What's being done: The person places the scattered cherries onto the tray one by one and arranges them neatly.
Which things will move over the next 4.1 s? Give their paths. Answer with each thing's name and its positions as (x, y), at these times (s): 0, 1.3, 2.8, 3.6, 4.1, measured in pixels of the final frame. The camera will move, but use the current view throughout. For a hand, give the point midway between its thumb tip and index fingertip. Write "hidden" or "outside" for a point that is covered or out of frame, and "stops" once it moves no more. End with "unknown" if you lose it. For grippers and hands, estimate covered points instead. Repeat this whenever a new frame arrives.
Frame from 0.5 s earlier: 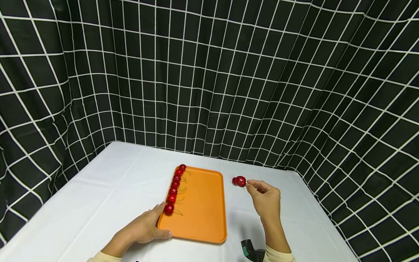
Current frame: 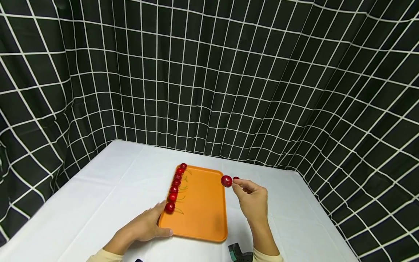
red cherry with stem: (227, 180) (175, 205) (166, 216) stops
right hand: (237, 183) (185, 206) (175, 215) (190, 199) (217, 177)

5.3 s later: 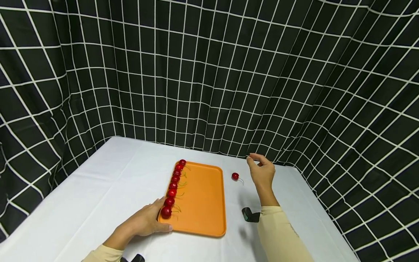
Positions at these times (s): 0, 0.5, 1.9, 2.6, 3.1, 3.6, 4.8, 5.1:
red cherry with stem: (235, 176) (235, 176) (236, 177) (247, 178) (238, 180) (213, 182) (165, 213) (164, 215)
right hand: (253, 156) (252, 166) (247, 181) (259, 182) (251, 184) (227, 185) (180, 211) (178, 215)

